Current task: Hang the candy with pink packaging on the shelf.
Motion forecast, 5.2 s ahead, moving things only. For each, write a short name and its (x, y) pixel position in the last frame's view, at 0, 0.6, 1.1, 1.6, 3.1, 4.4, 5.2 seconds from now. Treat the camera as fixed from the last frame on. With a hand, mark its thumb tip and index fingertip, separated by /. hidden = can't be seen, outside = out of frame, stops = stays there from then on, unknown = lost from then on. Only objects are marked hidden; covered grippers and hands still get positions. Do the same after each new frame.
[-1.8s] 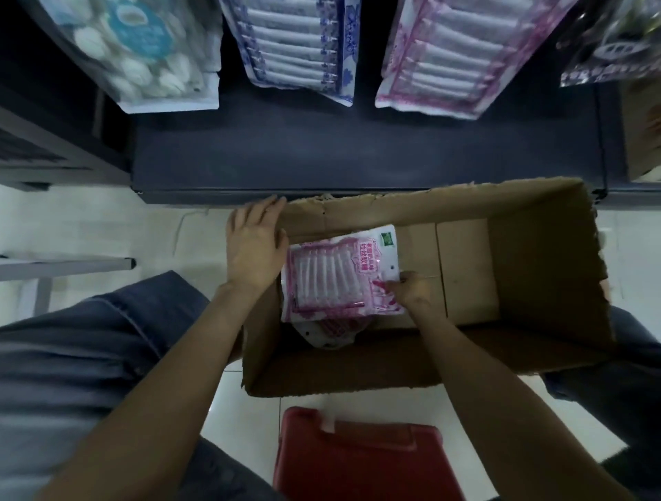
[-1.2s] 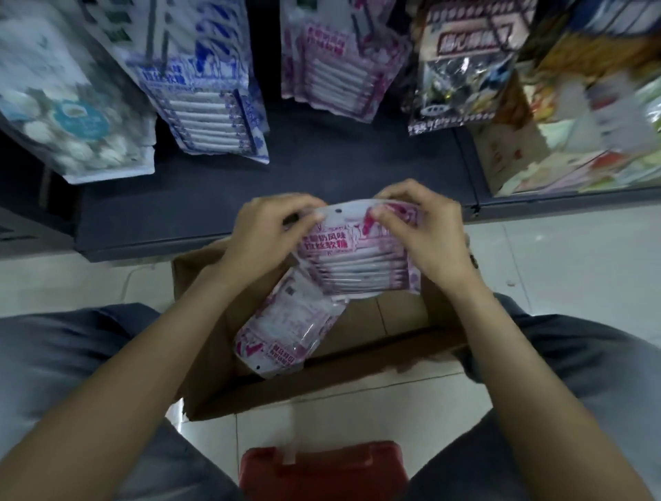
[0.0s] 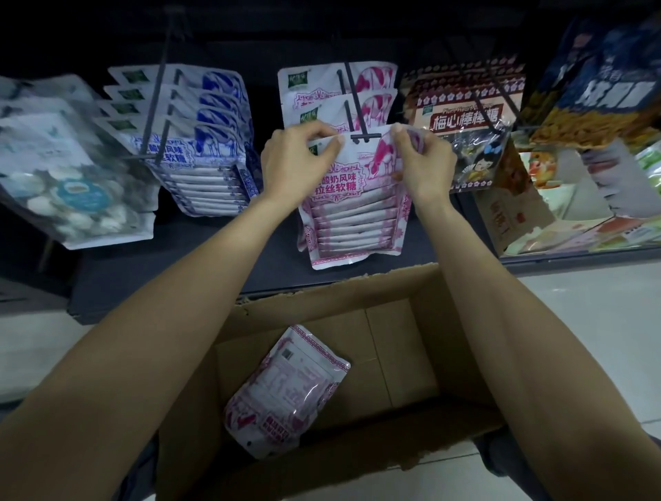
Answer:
pink candy bag: (354, 197) (343, 178) (343, 178) (343, 178) (343, 178) hidden hidden
pink candy bag: (287, 390) (287, 390) (276, 387) (282, 381) (349, 246) (341, 185) (336, 147)
left hand: (340, 130)/(336, 132) (274, 231)/(279, 216) (242, 314)/(244, 295) (245, 310)/(248, 296) (320, 262)/(281, 197) (324, 195)/(285, 134) (222, 170)/(237, 113)
right hand: (394, 124)/(387, 143) (360, 247)/(354, 228) (312, 367)/(320, 344) (322, 362)/(324, 347) (370, 223)/(399, 164) (374, 159)/(383, 112) (347, 189)/(354, 191)

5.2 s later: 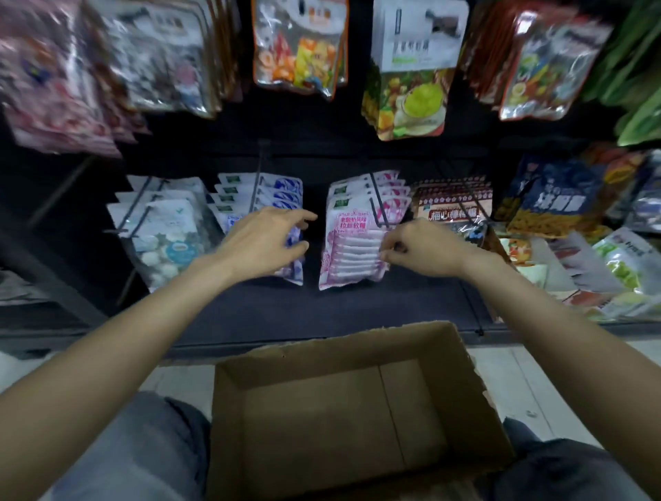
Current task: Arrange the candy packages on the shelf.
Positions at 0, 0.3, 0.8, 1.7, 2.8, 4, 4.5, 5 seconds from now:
red-striped candy bag: (52, 83) (52, 83) (52, 83) (16, 75) outside stops
left hand: (308, 238)/(318, 208) (137, 91)/(164, 76) outside outside outside outside outside outside
right hand: (378, 253)/(380, 255) (249, 84)/(237, 85) outside outside outside outside outside outside

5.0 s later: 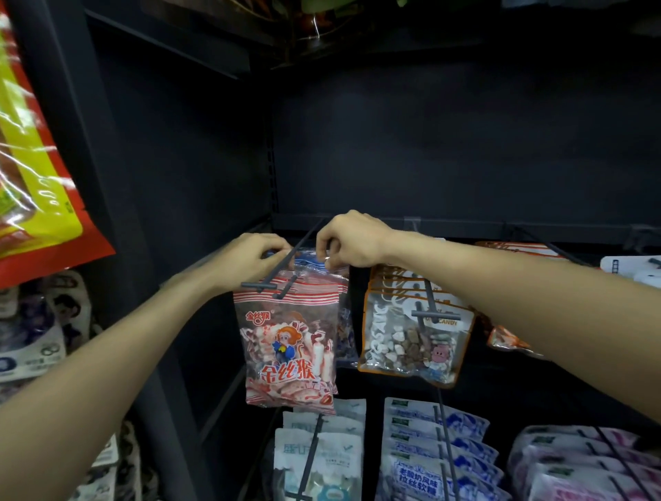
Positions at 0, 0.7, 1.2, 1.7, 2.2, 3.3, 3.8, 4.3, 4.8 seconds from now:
blue-striped candy bags: (322, 274) (325, 269) (325, 266) (320, 265) (325, 258) stops
left hand: (292, 255)/(297, 259) (291, 251)/(298, 248) (296, 240)/(302, 246) (307, 245)/(308, 245) (279, 194)/(292, 191) (399, 304)/(409, 262) (411, 305)/(412, 263) (393, 297)/(414, 248) (409, 267)/(412, 255)
right hand: (323, 266)/(319, 262) (328, 248)/(326, 253) (325, 248)/(318, 249) (330, 242)/(314, 245) (350, 211)/(338, 211) (437, 301)/(430, 286) (437, 300)/(426, 275) (445, 262)/(426, 257) (430, 258)/(422, 258)

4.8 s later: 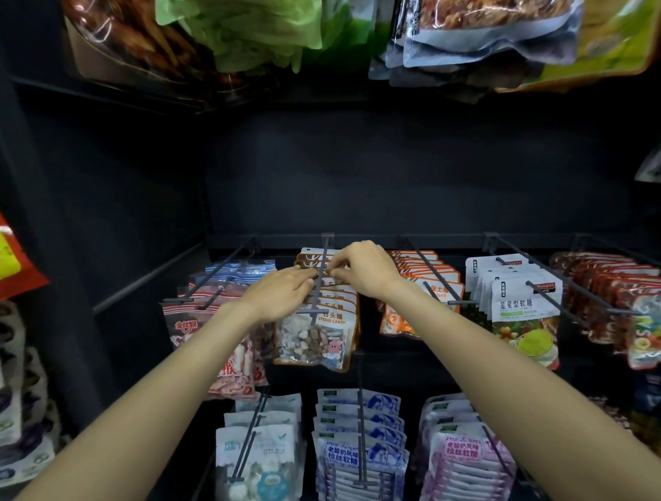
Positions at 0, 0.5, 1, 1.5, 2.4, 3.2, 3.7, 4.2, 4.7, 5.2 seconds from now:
left hand: (313, 277)/(319, 266) (310, 279)/(318, 271) (322, 284)/(324, 266) (317, 274)/(326, 267) (322, 259)/(320, 270) (306, 255)/(323, 259) (316, 255)/(320, 255) (321, 255)/(321, 254) (319, 252)/(323, 250) (315, 249)/(321, 250)
right hand: (330, 268)/(326, 268) (334, 266)/(323, 266) (329, 270)/(328, 268) (332, 264)/(331, 265) (333, 261)/(333, 260) (338, 252)/(327, 253) (332, 258)/(332, 258) (332, 257)/(331, 256) (335, 251)/(326, 250) (341, 247)/(328, 251)

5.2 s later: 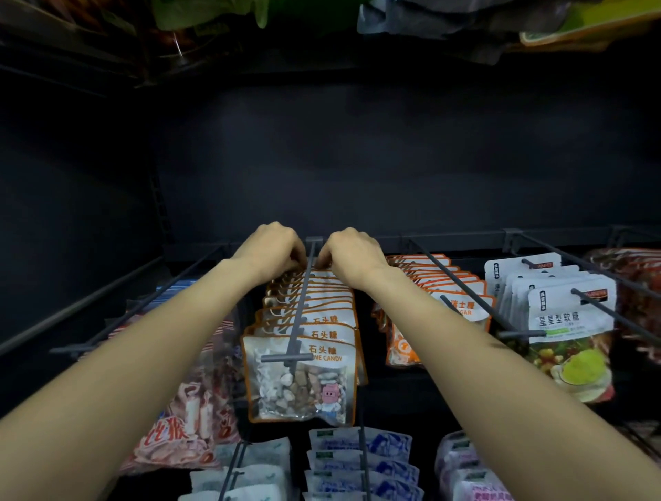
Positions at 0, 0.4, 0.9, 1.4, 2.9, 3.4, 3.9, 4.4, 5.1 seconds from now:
orange candy bags: (436, 310) (436, 310) (436, 310) (436, 310) (437, 341) (447, 339) (454, 340) (451, 339) (436, 339)
left hand: (298, 257)/(305, 258) (304, 251)/(310, 247) (308, 257)/(318, 256) (317, 199)/(332, 187) (451, 302)/(455, 292) (446, 315)/(448, 289) (458, 319)/(452, 273) (459, 318)/(454, 276) (427, 267)/(422, 250)
right hand: (331, 254)/(315, 259) (335, 255)/(318, 251) (332, 263)/(316, 263) (350, 254)/(323, 243) (463, 292)/(448, 297) (458, 283)/(431, 285) (475, 282)/(443, 289) (458, 273)/(444, 289) (449, 280)/(438, 283)

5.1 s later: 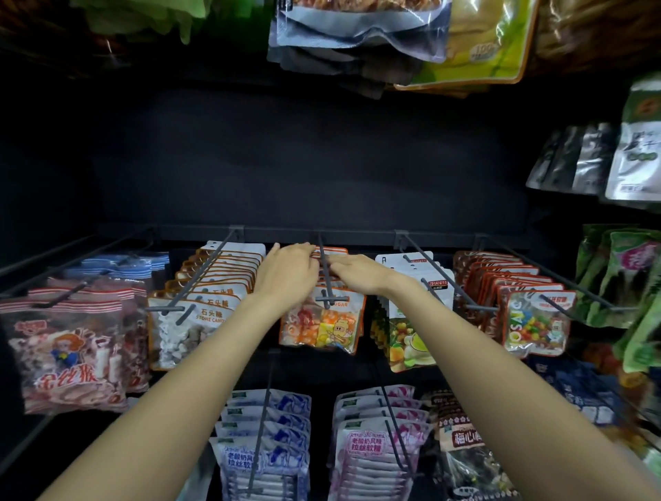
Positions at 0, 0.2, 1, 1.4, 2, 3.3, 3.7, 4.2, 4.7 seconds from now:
left hand: (309, 254)/(313, 241) (318, 257)/(319, 250) (320, 252)/(325, 247) (302, 251)/(315, 255) (301, 245)/(319, 246) (299, 223)/(308, 217) (322, 304)/(315, 258) (291, 270)/(280, 267) (296, 284)/(285, 262)
right hand: (332, 266)/(329, 269) (334, 263)/(329, 265) (337, 254)/(328, 268) (339, 253)/(326, 253) (338, 240)/(327, 243) (357, 243)/(344, 227) (345, 310)/(354, 267) (332, 305)/(346, 274) (324, 310)/(349, 266)

